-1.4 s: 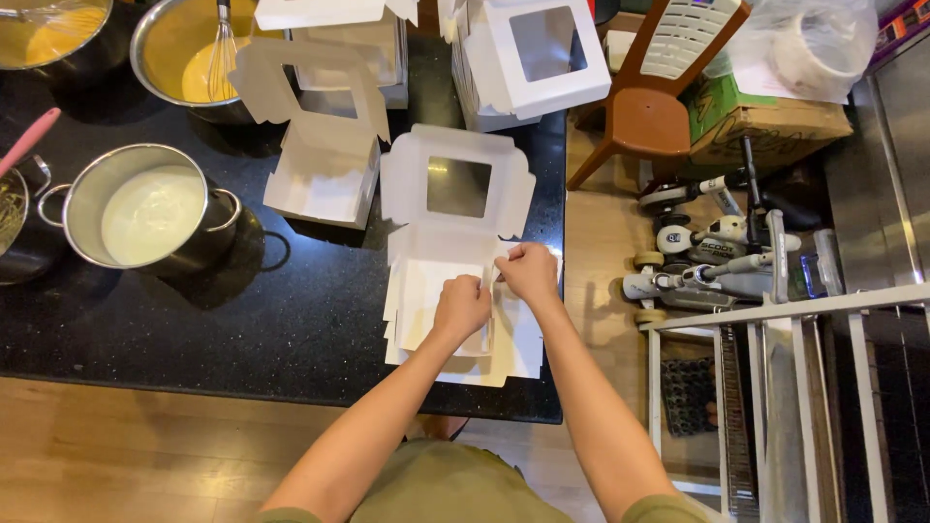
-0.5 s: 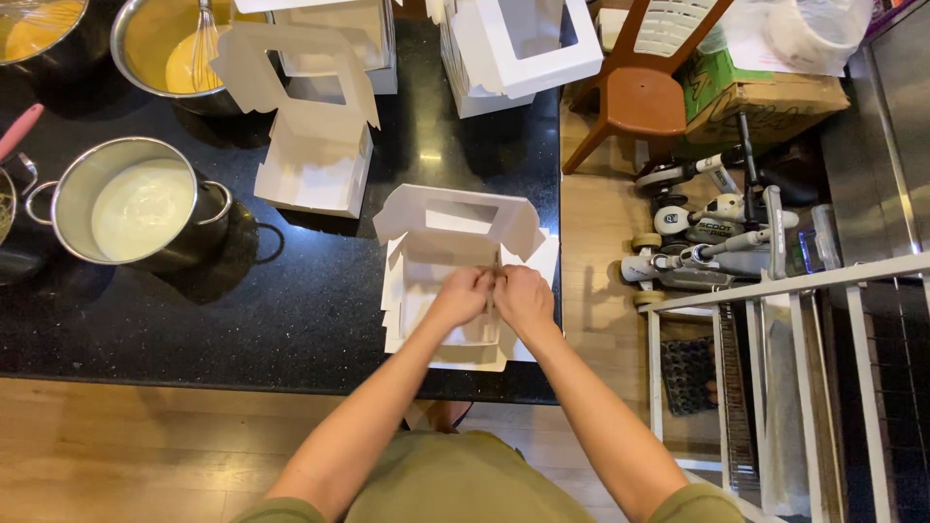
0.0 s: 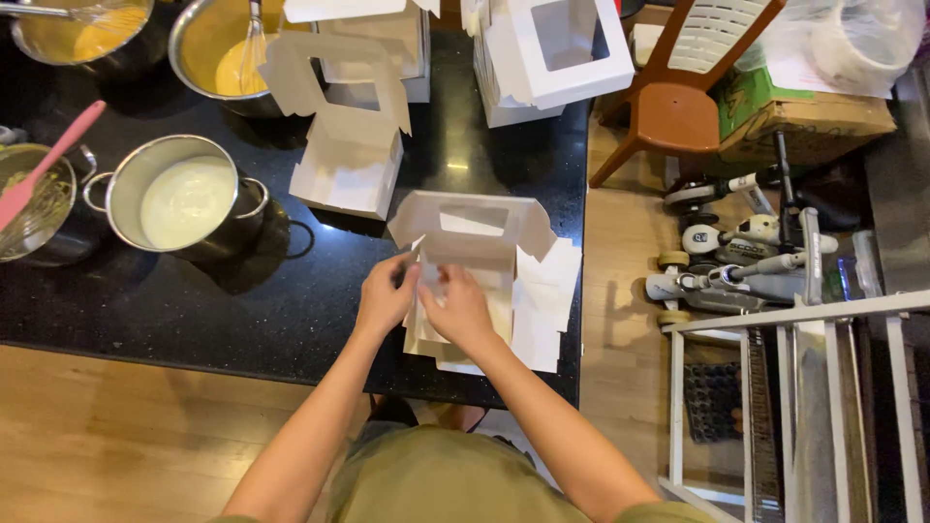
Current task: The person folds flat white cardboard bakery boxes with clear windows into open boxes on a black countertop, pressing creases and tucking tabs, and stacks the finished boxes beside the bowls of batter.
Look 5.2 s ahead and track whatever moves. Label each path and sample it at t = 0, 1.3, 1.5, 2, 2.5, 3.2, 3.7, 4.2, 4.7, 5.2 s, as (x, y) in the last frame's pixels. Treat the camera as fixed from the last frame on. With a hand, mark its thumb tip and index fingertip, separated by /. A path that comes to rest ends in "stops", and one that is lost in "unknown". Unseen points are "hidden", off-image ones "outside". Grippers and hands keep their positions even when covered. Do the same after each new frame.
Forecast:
white cardboard window box: (465, 279) (461, 286) (462, 277) (468, 267) (475, 262) (480, 267) (344, 144) (354, 135) (359, 140) (361, 124)
left hand: (411, 265)/(398, 253) (420, 276)/(410, 275) (429, 272)/(416, 257) (425, 228)/(429, 236) (449, 227)/(442, 243) (454, 234)/(449, 239) (277, 118)/(290, 126) (321, 152)/(307, 135) (321, 165)/(301, 144) (323, 147)/(316, 147)
right hand: (423, 288)/(437, 279) (423, 273)/(423, 268) (477, 287)/(478, 282) (502, 228)/(503, 229) (508, 226)/(513, 226) (503, 239)/(505, 237) (385, 177)/(411, 152) (395, 152)/(403, 133) (400, 161)/(417, 150) (407, 147)/(412, 138)

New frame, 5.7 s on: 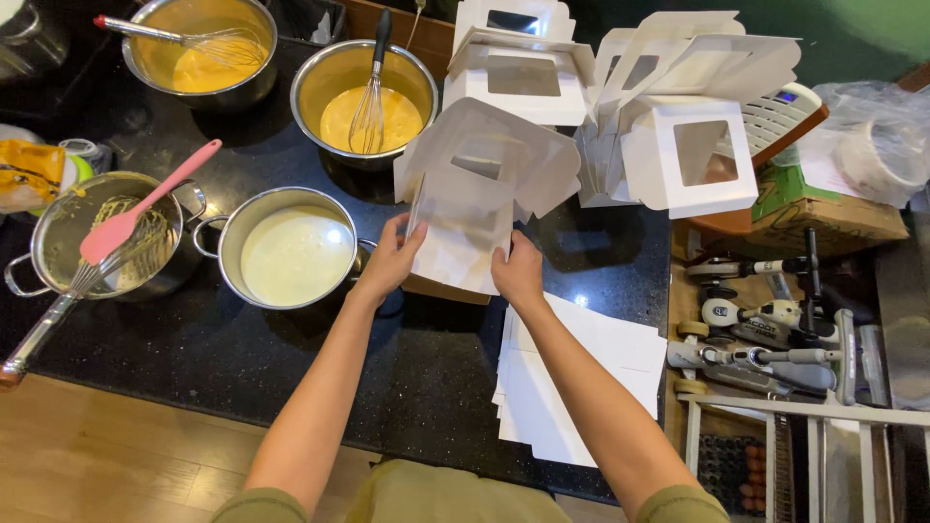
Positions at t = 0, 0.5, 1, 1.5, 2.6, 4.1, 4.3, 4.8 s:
white cardboard window box: (468, 211) (464, 222) (458, 230) (459, 244) stops
white cardboard window box: (584, 378) (584, 378) (584, 378) (579, 402) (630, 393) (604, 409) (606, 426) (597, 460)
left hand: (424, 227)/(410, 217) (422, 254)/(416, 244) (416, 253)/(407, 224) (524, 437)/(496, 389) (627, 274)/(646, 252) (569, 283)/(579, 276) (579, 327)/(593, 319) (565, 400)/(577, 388)
right hand: (499, 247)/(503, 237) (505, 252)/(508, 228) (488, 267)/(518, 241) (618, 430)/(649, 420) (634, 433)/(637, 417) (583, 421)/(587, 379) (583, 417)/(588, 371) (565, 424)/(578, 381)

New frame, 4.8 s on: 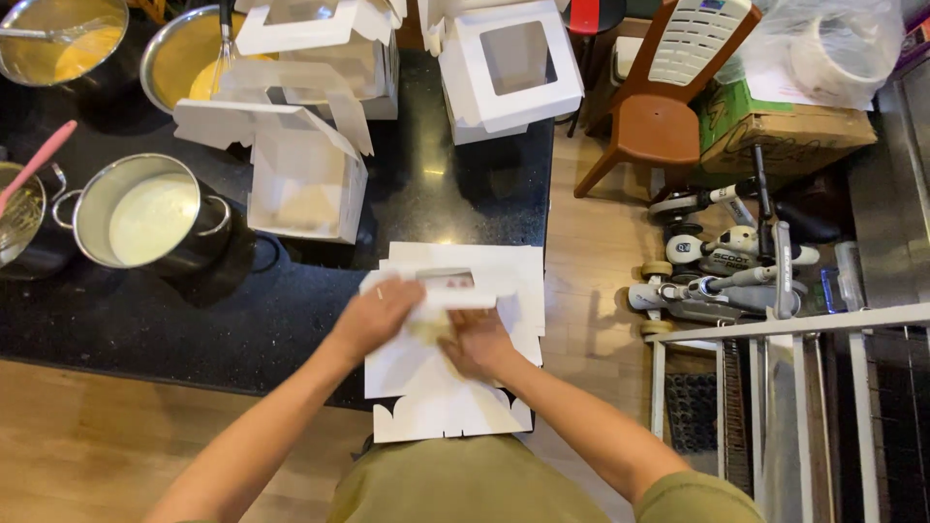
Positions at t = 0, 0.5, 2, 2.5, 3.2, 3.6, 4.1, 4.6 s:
white cardboard window box: (443, 356) (456, 303) (458, 309) (450, 313) (449, 305) (454, 312) (460, 283) (441, 276)
left hand: (410, 304)/(418, 290) (413, 327)/(407, 296) (442, 252)/(431, 211) (402, 289)/(378, 271) (427, 300)/(419, 278) (402, 363)/(365, 349) (401, 330)/(395, 289) (437, 336)/(427, 297)
right hand: (445, 336)/(452, 292) (468, 430)/(453, 395) (482, 246)/(492, 211) (502, 294)/(529, 275) (482, 307)/(501, 271) (522, 363)/(546, 348) (522, 335)/(529, 311) (469, 339)/(481, 308)

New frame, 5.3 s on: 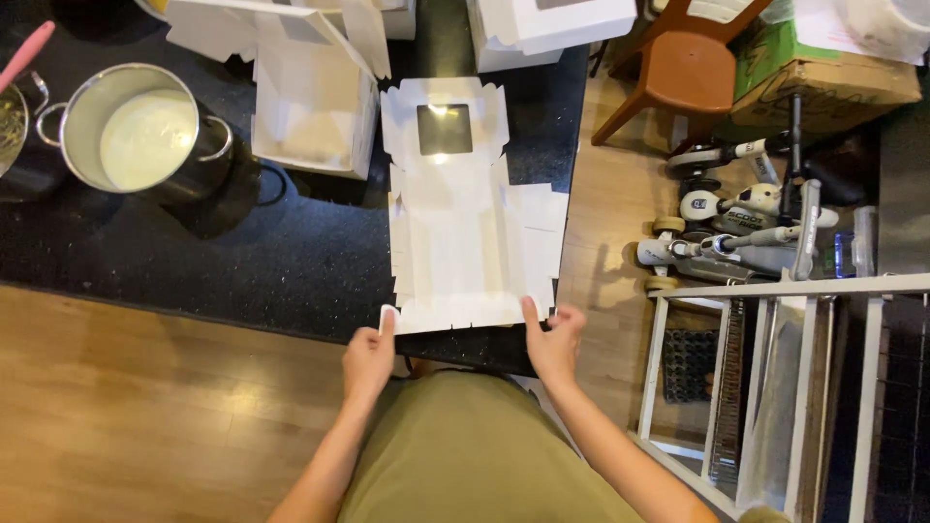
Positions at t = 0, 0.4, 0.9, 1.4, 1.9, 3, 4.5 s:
white cardboard window box: (453, 218) (458, 217) (454, 213) (452, 208) (454, 202) (444, 197) (451, 209)
left hand: (387, 320)/(376, 339) (435, 324)/(428, 323) (424, 328)/(410, 330) (520, 243)/(498, 228) (505, 243)/(505, 248) (408, 284)/(404, 270) (500, 231)/(489, 239)
right hand: (523, 305)/(561, 302) (515, 315)/(524, 301) (511, 315)/(520, 293) (515, 303)/(514, 295) (516, 270)/(515, 259) (412, 245)/(421, 248) (505, 166)/(509, 167)

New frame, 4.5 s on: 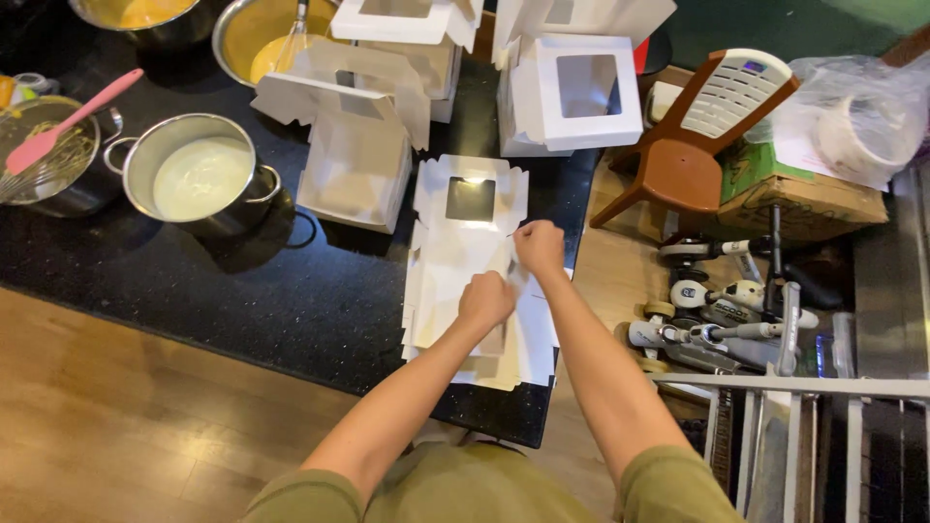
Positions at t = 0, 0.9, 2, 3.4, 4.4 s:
white cardboard window box: (353, 160) (353, 160) (353, 160) (329, 229) (376, 144)
white cardboard window box: (465, 261) (468, 295) (471, 286) (328, 229) (369, 140)
left hand: (509, 286)/(497, 293) (506, 295)/(504, 295) (428, 271)/(419, 280) (277, 229)/(280, 219) (318, 151)/(317, 138)
right hand: (518, 229)/(521, 231) (513, 304)/(518, 303) (430, 302)/(428, 295) (375, 270)/(396, 225) (379, 177)/(402, 150)

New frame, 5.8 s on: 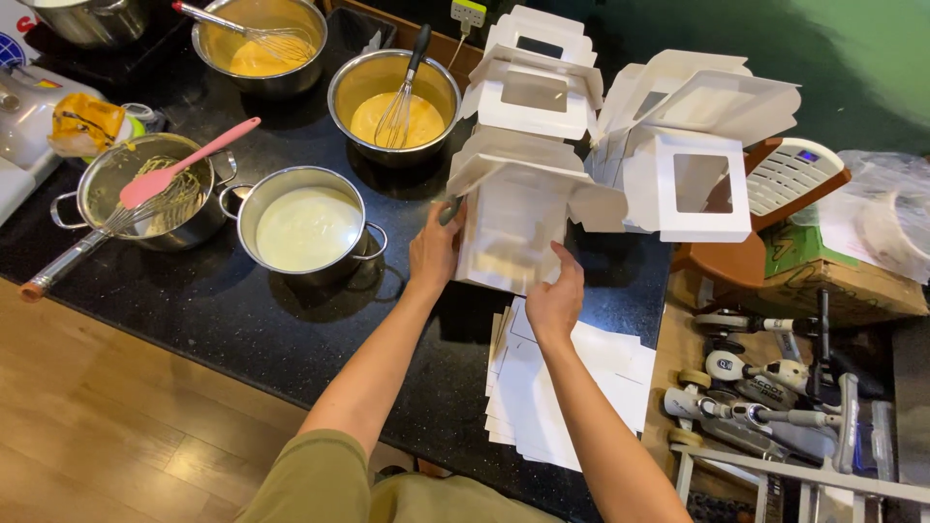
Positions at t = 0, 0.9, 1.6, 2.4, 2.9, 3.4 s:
white cardboard window box: (570, 385) (570, 385) (571, 409) (562, 398) (579, 432) (556, 466)
left hand: (454, 232)/(455, 212) (421, 251)/(412, 232) (538, 482)/(514, 402) (546, 469)/(555, 437) (594, 321)/(591, 314) (581, 338)/(582, 333)
right hand: (549, 292)/(556, 244) (482, 280)/(536, 243) (627, 443)/(645, 431) (633, 441)/(637, 434) (610, 463)/(644, 442) (613, 357)/(615, 337)

